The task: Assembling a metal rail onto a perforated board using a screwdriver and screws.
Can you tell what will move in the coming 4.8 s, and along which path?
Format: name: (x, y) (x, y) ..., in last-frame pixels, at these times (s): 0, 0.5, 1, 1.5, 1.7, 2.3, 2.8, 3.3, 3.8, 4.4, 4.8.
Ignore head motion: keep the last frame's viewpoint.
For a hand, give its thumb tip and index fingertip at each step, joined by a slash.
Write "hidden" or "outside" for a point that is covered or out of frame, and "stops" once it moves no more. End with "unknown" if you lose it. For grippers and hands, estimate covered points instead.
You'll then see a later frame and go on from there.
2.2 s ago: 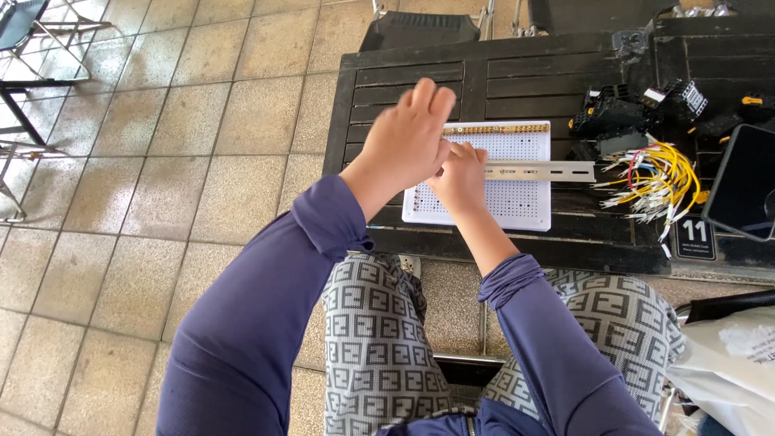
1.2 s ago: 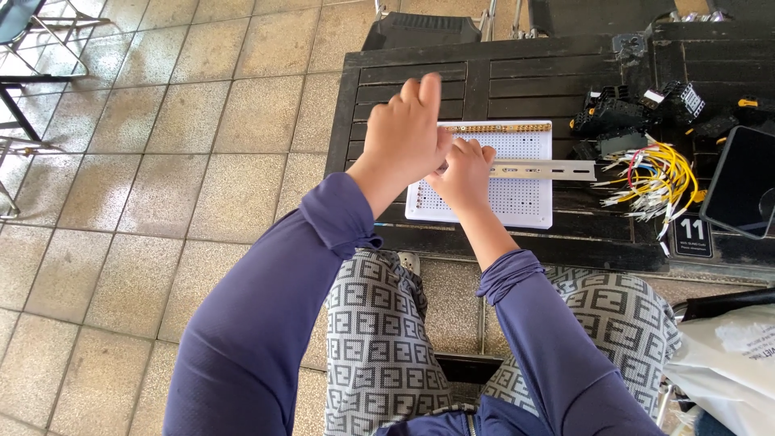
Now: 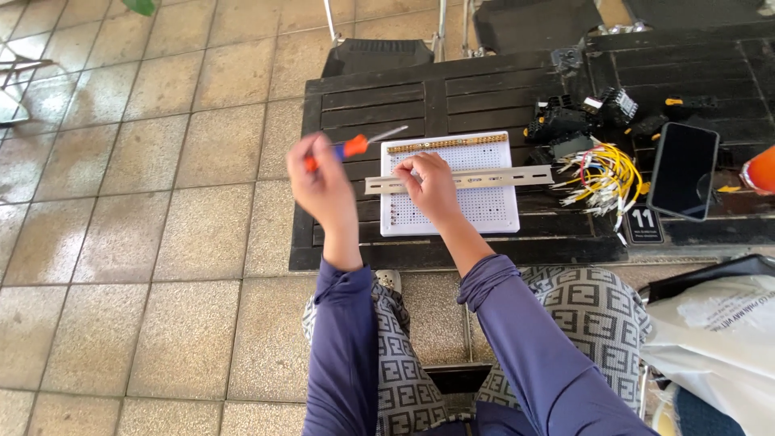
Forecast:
orange and blue screwdriver: (351, 148) (337, 163) (337, 166) (354, 164) (379, 171) (432, 144) (444, 147) hidden hidden hidden hidden
small metal screw: hidden hidden (556, 191) (515, 186) (499, 185) (453, 179) (458, 180) hidden hidden hidden hidden
left hand: (321, 144)/(321, 139) (304, 155)/(309, 160) (302, 159)/(305, 163) (317, 162)/(327, 154) (358, 162)/(351, 146) (446, 144)/(437, 119) (450, 147)/(453, 121) (468, 156)/(475, 150) (473, 148)/(455, 146) (465, 141)/(445, 133) (472, 155)/(472, 156)
right hand: (394, 169)/(396, 173) (534, 173)/(535, 164) (561, 200)/(561, 191) (532, 184)/(534, 175) (454, 196)/(449, 181) (452, 185)/(453, 173) (456, 185)/(455, 177) (467, 181)/(473, 186) (460, 188)/(466, 181) (462, 193)/(460, 178) (472, 184)/(469, 183)

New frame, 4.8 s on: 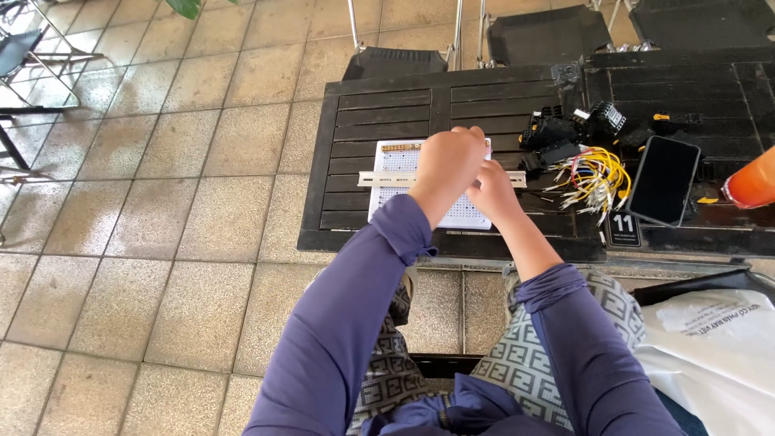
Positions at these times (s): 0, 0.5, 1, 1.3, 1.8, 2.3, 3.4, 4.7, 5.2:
left hand: (465, 152)/(464, 153) (467, 149)/(461, 144) (461, 130)/(451, 127) (452, 149)/(453, 105) (469, 138)/(460, 112) (461, 135)/(487, 104) (470, 130)/(454, 135) (462, 155)/(480, 117) (469, 154)/(465, 102)
right hand: (469, 181)/(466, 181) (463, 178)/(467, 188) (458, 182)/(461, 176) (460, 181)/(462, 178) (464, 166)/(471, 183) (457, 164)/(454, 178) (457, 163)/(450, 174) (462, 167)/(481, 188) (469, 175)/(472, 183)

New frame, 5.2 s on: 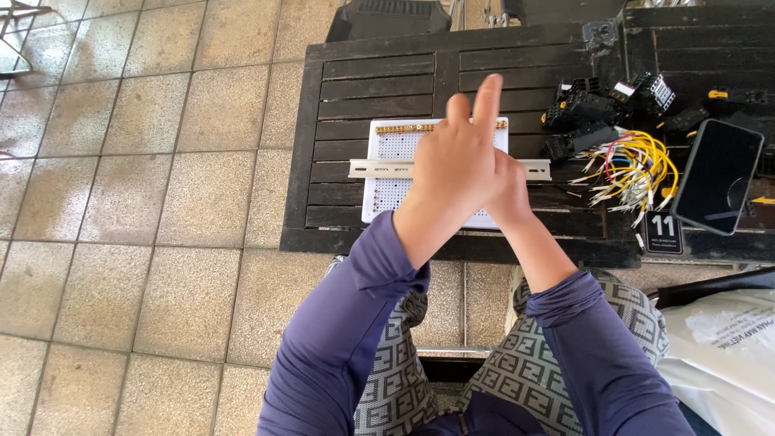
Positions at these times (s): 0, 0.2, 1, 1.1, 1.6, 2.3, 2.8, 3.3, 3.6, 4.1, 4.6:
left hand: (488, 150)/(487, 81) (468, 144)/(479, 100) (483, 116)/(463, 123) (484, 114)/(457, 125) (469, 139)/(468, 130) (500, 116)/(465, 120) (495, 128)/(468, 114) (509, 128)/(485, 81) (499, 118)/(480, 80) (488, 123)/(486, 112) (485, 138)/(477, 118)
right hand: (479, 166)/(484, 176) (474, 161)/(490, 185) (476, 171)/(480, 182) (476, 174)/(477, 183) (470, 168)/(479, 176) (461, 163)/(476, 173) (468, 162)/(478, 179) (466, 158)/(475, 165) (478, 167)/(483, 177) (478, 173)/(481, 179) (466, 167)/(472, 160)

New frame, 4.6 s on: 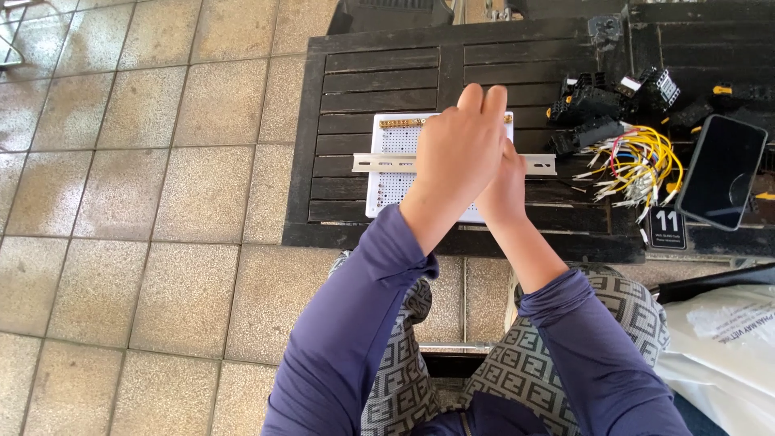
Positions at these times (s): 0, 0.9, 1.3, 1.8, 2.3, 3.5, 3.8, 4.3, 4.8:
orange and blue screwdriver: hidden hidden hidden (487, 120) (425, 102) (474, 104) (499, 114) (499, 123) (523, 144)
small metal screw: hidden hidden hidden hidden hidden (577, 189) (577, 187) (503, 166) hidden
left hand: (493, 132)/(487, 112) (489, 133)/(487, 79) (485, 124)/(488, 66) (491, 116)/(495, 76) (417, 82)/(406, 58) (477, 95)/(469, 60) (509, 112)/(508, 73) (502, 122)/(513, 85) (524, 147)/(549, 121)
right hand: (471, 163)/(477, 156) (479, 154)/(481, 162) (475, 170)/(483, 168) (474, 171)/(482, 166) (530, 155)/(529, 147) (579, 198)/(574, 192) (576, 198)/(574, 186) (505, 174)/(506, 165) (505, 175)/(508, 167)

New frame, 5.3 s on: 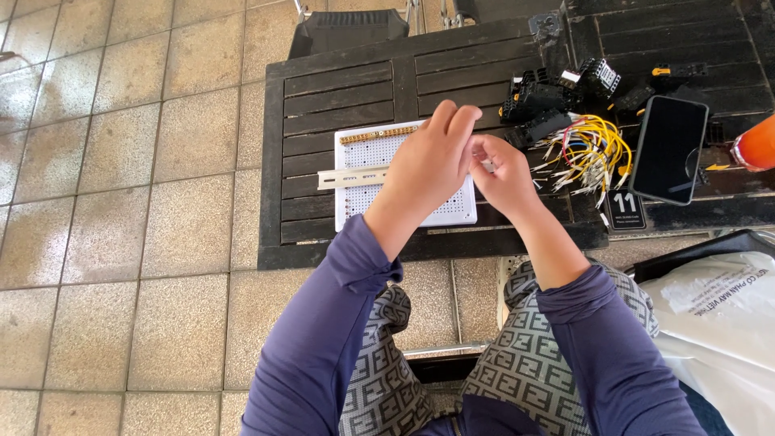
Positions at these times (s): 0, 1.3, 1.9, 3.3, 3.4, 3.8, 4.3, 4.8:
orange and blue screwdriver: hidden (463, 129) (474, 157) (450, 142) (453, 148) (462, 152) (454, 152) hidden
left hand: (468, 139)/(475, 117) (471, 129)/(470, 65) (496, 114)/(456, 120) (451, 112)/(433, 110) (447, 136)/(442, 104) (450, 134)/(451, 137) (444, 138)/(455, 105) (482, 121)/(448, 125)
right hand: (466, 158)/(461, 154) (460, 151)/(468, 173) (456, 155)/(472, 168) (466, 177)/(464, 159) stops

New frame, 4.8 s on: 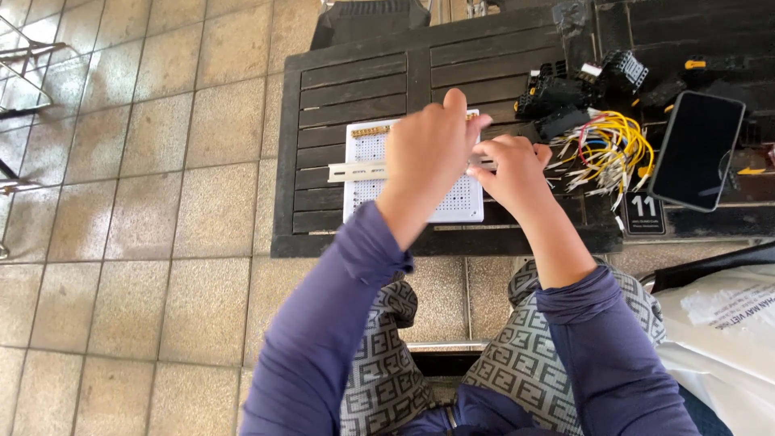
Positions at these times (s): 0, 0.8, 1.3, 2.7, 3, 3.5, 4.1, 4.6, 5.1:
left hand: (486, 118)/(451, 122) (489, 126)/(457, 60) (476, 142)/(492, 88) (497, 120)/(462, 70) (459, 133)/(481, 77) (478, 140)/(476, 67) (478, 138)/(473, 63) (396, 80)/(377, 41) (362, 140)/(380, 93)
right hand: (470, 172)/(473, 158) (486, 162)/(473, 154) (478, 169)/(485, 168) (479, 151)/(491, 134) (484, 166)/(493, 176) (489, 168)/(493, 176) (491, 169)/(494, 174) (461, 163)/(477, 167) (467, 158)/(471, 158)

